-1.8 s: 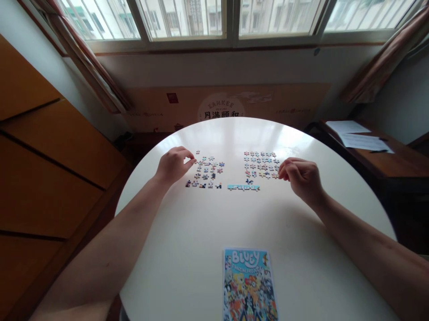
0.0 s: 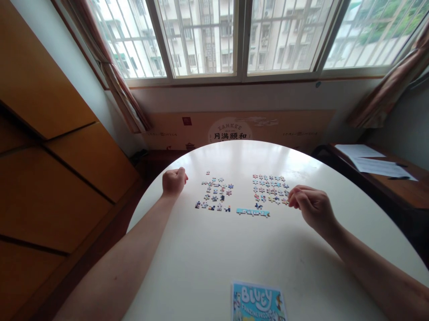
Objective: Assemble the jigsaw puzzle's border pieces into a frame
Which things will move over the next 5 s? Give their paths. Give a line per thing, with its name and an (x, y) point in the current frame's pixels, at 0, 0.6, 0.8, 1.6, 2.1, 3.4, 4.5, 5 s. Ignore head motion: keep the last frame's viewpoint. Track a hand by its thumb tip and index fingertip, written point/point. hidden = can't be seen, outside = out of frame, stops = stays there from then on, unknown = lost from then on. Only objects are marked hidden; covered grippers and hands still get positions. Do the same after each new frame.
left hand: (182, 171)/(186, 183) (195, 172)/(196, 178) (196, 174)/(199, 176) (189, 178)/(197, 180) (195, 176)/(203, 177) (217, 175)/(217, 181) (225, 182)/(225, 186) (225, 184)/(224, 183)

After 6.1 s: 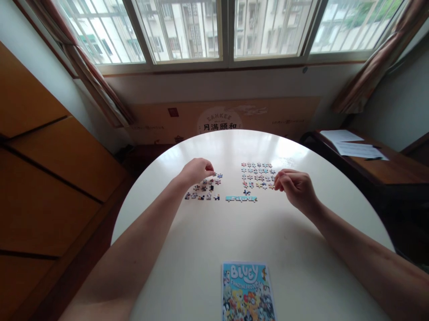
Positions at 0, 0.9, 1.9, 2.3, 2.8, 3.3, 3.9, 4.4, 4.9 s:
small greenish multicoloured jigsaw edge piece: (214, 174) (239, 196) (225, 182) (211, 172) (212, 175) stops
left hand: (213, 173)/(212, 175) (240, 199)/(233, 201) (225, 184)/(220, 186) (210, 173)/(209, 174) (212, 175)/(212, 175) (187, 159)/(188, 161) (186, 169)/(189, 171) (184, 171)/(188, 173) (183, 171)/(187, 174)
right hand: (279, 173)/(276, 192) (251, 204)/(247, 198) (252, 203)/(249, 198) (261, 193)/(257, 195) stops

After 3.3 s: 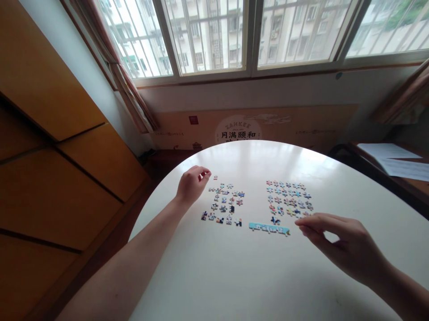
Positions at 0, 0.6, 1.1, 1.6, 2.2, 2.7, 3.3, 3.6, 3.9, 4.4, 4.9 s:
small light-blue and yellow jigsaw edge piece: (223, 185) (223, 185) (223, 185) (223, 185) (223, 185) (223, 185) (224, 185) (223, 185) (229, 173) (273, 238) (283, 245)
left hand: (209, 171)/(210, 174) (207, 182)/(209, 184) (204, 183)/(208, 185) (203, 184)/(207, 187) (207, 183)/(213, 184) (217, 182)/(217, 184) (224, 184)/(220, 187) (221, 185)/(220, 185) (229, 178)/(228, 179) (270, 237)/(272, 237) (280, 241)/(276, 237)
right hand: (305, 230)/(299, 229) (306, 231)/(298, 230) (306, 232)/(299, 230) (306, 233)/(299, 229) (305, 234)/(299, 231) (304, 232)/(297, 229) (309, 226)/(303, 228) (317, 216)/(310, 218) (314, 217)/(307, 219) (294, 242)/(289, 242) (291, 254)/(288, 254)

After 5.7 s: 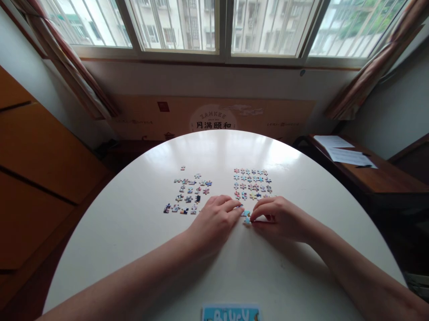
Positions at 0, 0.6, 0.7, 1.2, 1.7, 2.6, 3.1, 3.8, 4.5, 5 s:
left hand: (239, 219)/(246, 213) (241, 222)/(249, 218) (241, 221)/(248, 217) (238, 220)/(245, 215) (227, 216)/(235, 215) (235, 217)/(236, 222) (233, 215)/(235, 220) (234, 215)/(236, 217) (237, 224)/(232, 222) (244, 236)/(234, 237)
right hand: (254, 223)/(251, 226) (253, 221)/(249, 225) (253, 222)/(250, 225) (254, 217)/(250, 220) (254, 215)/(250, 218) (257, 215)/(255, 218) (257, 215)/(255, 217) (258, 201)/(256, 202) (255, 204)/(251, 205) (261, 187)/(259, 185)

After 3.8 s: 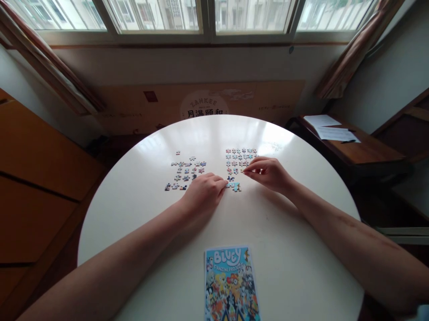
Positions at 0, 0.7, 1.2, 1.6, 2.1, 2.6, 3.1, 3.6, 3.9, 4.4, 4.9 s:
small greenish multicoloured jigsaw edge piece: (198, 163) (198, 163) (198, 163) (197, 164) (196, 165) (195, 165) (215, 170) (231, 180) (234, 183) (241, 186) (242, 192)
left hand: (225, 187)/(228, 189) (229, 194)/(224, 193) (234, 200)/(226, 203) (191, 163)/(195, 163) (194, 164)/(196, 164) (194, 164)/(195, 164) (212, 171)/(213, 172) (230, 184)/(228, 184) (233, 186)/(231, 186) (229, 188)/(233, 188) (230, 193)/(237, 188)
right hand: (245, 173)/(244, 174) (242, 176)/(240, 177) (246, 159)/(245, 158) (244, 167)/(239, 168) (245, 167)/(241, 168) (244, 168)/(240, 170) (241, 170)/(236, 171) (235, 184)/(236, 184) (237, 186)/(238, 186) (244, 186)/(244, 189) (247, 190)/(246, 193)

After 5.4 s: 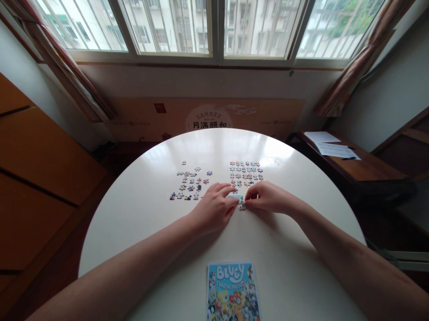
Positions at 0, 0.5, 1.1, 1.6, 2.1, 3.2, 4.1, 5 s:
left hand: (234, 206)/(239, 206) (234, 206)/(238, 206) (236, 207)/(239, 208) (236, 207)/(238, 209) (237, 207)/(238, 210) (239, 209)/(242, 211) (225, 198)/(227, 195) (229, 204)/(230, 204)

